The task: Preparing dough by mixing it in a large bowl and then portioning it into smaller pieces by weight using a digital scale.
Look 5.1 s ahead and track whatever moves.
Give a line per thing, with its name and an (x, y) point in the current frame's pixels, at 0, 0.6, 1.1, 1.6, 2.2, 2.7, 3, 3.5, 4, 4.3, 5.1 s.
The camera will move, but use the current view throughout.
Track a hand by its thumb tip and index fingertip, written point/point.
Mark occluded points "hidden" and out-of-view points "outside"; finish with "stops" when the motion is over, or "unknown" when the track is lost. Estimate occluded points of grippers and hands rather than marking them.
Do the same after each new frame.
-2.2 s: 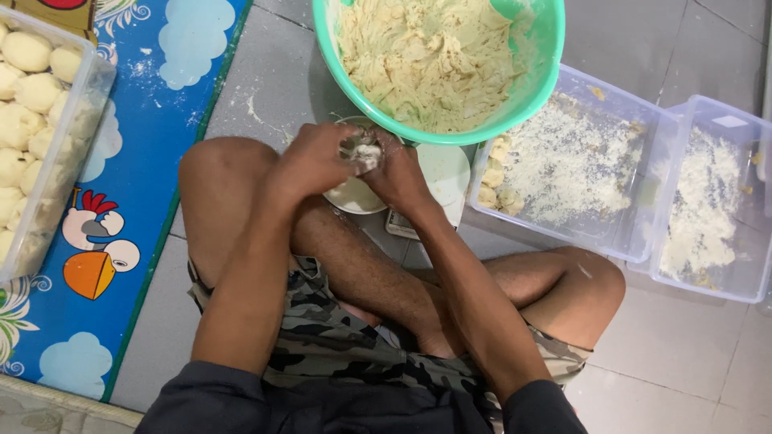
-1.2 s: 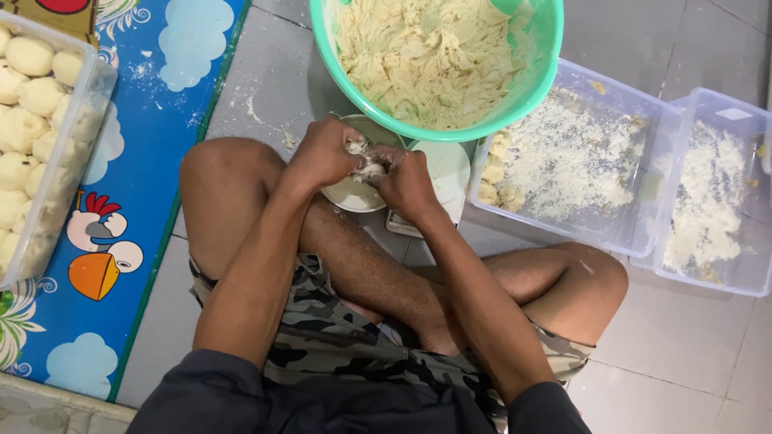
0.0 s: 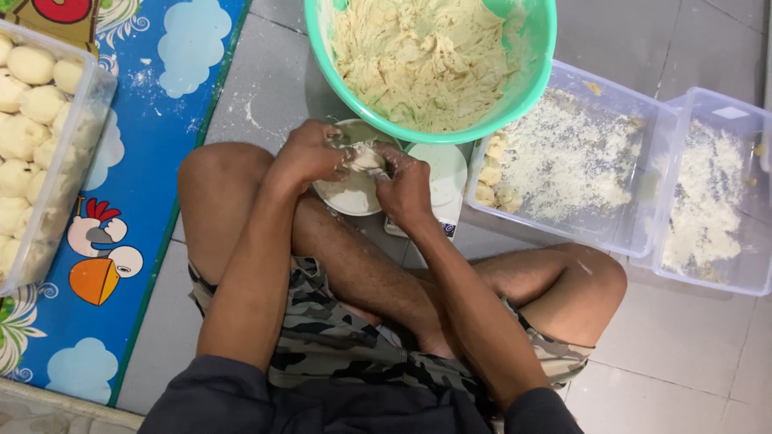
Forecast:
small dough piece: (365, 159) (363, 154) (369, 163) (368, 171) (363, 155) (369, 176) (376, 175) (380, 171) (382, 165) (378, 165) (386, 167)
left hand: (352, 156)/(345, 139) (382, 176)/(381, 139) (356, 161)/(361, 126) (373, 182)/(371, 164) (358, 151)/(363, 139) (370, 187)/(386, 163) (364, 179)/(394, 158) (366, 176)/(380, 168) (375, 172)/(382, 165) (363, 164)/(382, 156) (380, 182)/(368, 178)
right hand: (375, 170)/(368, 149) (347, 186)/(358, 151) (381, 174)/(381, 148) (358, 175)/(373, 154) (383, 172)/(372, 149) (355, 183)/(370, 167) (393, 186)/(378, 162) (380, 182)/(392, 157) (366, 173)/(400, 152) (385, 172)/(392, 152) (402, 153)/(397, 179)

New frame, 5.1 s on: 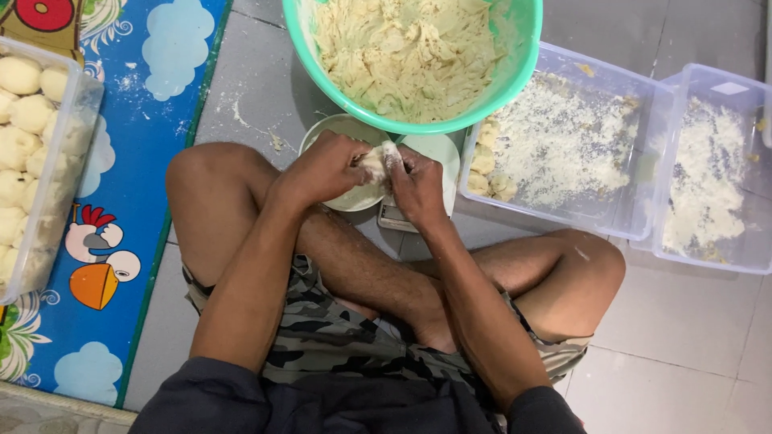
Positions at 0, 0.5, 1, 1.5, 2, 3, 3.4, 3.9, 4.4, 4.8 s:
small dough piece: (375, 163) (389, 163) (545, 181) (471, 180) (407, 171) (434, 178) (442, 180) (444, 174) (449, 169) (446, 187)
left hand: (370, 178)/(358, 175) (370, 173)/(366, 149) (392, 165)/(394, 151) (427, 197)/(430, 172) (374, 165)/(383, 155) (414, 186)/(430, 171) (420, 181)/(435, 175) (438, 191)/(443, 149) (437, 188)/(444, 145) (428, 184)/(435, 140)
right hand: (390, 148)/(387, 175) (381, 181)/(382, 153) (547, 188)/(524, 152) (470, 188)/(467, 157) (397, 181)/(405, 151) (428, 191)/(425, 172) (436, 183)/(434, 158) (445, 184)/(446, 159) (469, 161)/(452, 141) (438, 192)/(440, 170)

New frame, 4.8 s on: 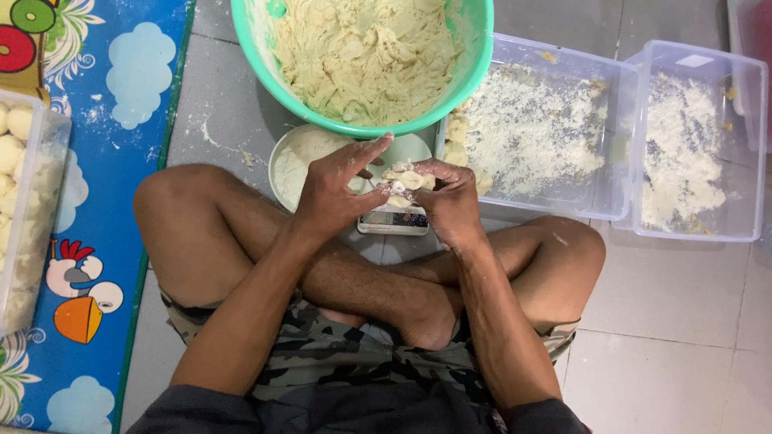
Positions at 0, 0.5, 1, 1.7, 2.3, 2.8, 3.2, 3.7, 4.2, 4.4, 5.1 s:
small dough piece: (409, 184) (396, 195) (388, 176) (395, 174) (395, 166) (387, 181) (380, 158) (388, 190) (458, 142) (524, 141) (489, 151)
left hand: (389, 183)/(389, 140) (386, 193)/(404, 166) (377, 163)/(386, 154) (377, 172)/(388, 157) (390, 194)/(388, 156) (381, 176)/(376, 162) (384, 187)/(381, 148) (382, 186)/(380, 148) (363, 172)/(378, 143) stops
right hand: (404, 190)/(402, 168) (399, 187)/(396, 180) (401, 186)/(394, 166) (406, 191)/(407, 165) (402, 183)/(393, 161) (382, 193)/(394, 168) (399, 194)/(386, 159) (378, 198)/(383, 171) (458, 144)/(459, 131) (512, 139)/(530, 120) (499, 160)/(500, 138)

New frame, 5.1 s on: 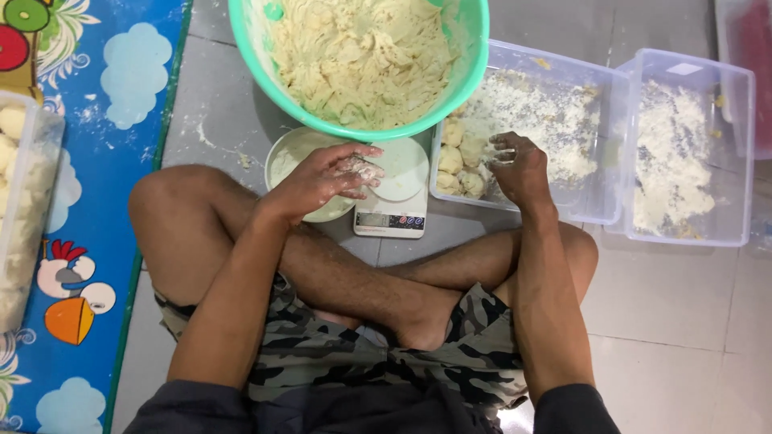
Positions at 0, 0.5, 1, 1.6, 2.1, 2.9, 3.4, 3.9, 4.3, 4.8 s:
small dough piece: hidden hidden hidden hidden hidden outside (374, 73) (408, 45) (333, 45) (341, 35)
left hand: (363, 175)/(376, 149) (360, 171)/(374, 144) (286, 100)/(289, 105) (302, 104)/(320, 112) (301, 104)/(314, 109) (298, 101)/(304, 113) (295, 101)/(307, 110) (295, 99)/(306, 100) (296, 102)/(307, 105) (295, 100)/(290, 120)
right hand: (495, 163)/(496, 142) (488, 168)/(481, 148) (488, 139)/(488, 126) (361, 26)/outside (367, 58)/(355, 51) outside (384, 88)/(368, 71) (442, 36)/(403, 9) (326, 45)/(329, 32) (309, 96)/(278, 54)

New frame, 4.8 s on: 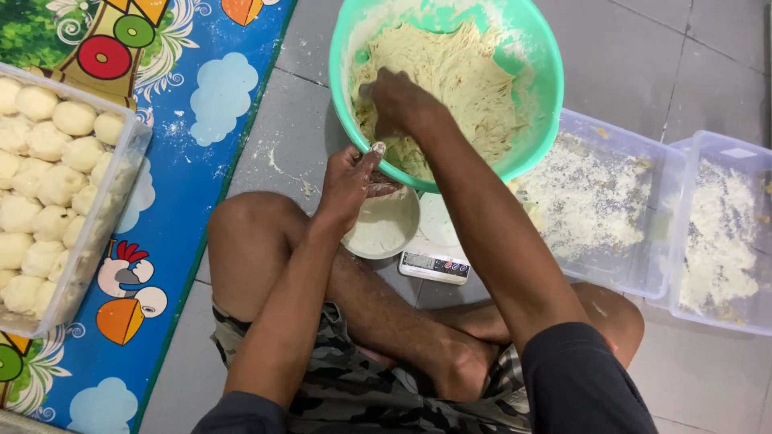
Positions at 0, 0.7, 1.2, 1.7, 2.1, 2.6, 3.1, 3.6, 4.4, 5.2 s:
small dough piece: (442, 100) (467, 92) (457, 240) (468, 239) (455, 229) (465, 231) (467, 233) (462, 237) (506, 220) (470, 226)
left hand: (381, 147)/(373, 165) (381, 146)/(388, 153) (465, 242)/(452, 218) (457, 239)/(457, 220) (463, 228)/(459, 221) (453, 211)/(474, 218) (464, 216)/(460, 209) (457, 228)/(459, 213) (447, 202)/(457, 195) (437, 240)/(457, 226)
right hand: (384, 140)/(361, 98) (474, 85)/(474, 60) (462, 247)/(455, 222) (510, 254)/(495, 224) (519, 252)/(524, 223) (463, 242)/(477, 221) (473, 251)/(493, 201) (525, 248)/(537, 200) (500, 229)/(514, 208) (463, 230)/(464, 218)

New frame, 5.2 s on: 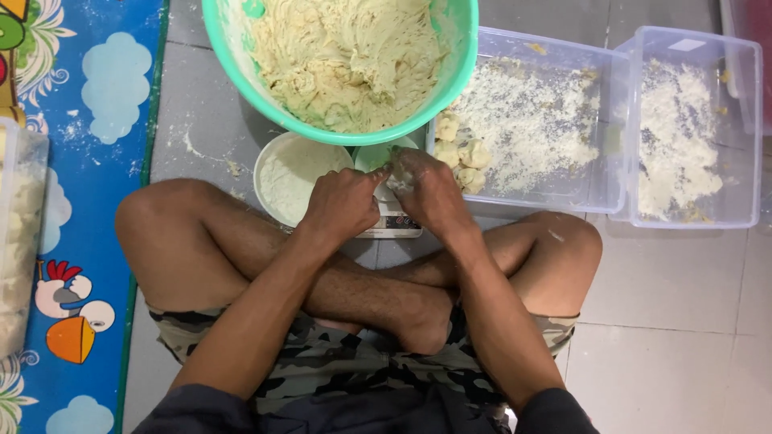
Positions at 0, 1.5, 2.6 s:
left hand: (368, 198)/(390, 179) (394, 172)/(386, 172) (382, 188)/(389, 170)
right hand: (391, 181)/(389, 168) (422, 180)/(408, 132) (408, 176)/(398, 163)

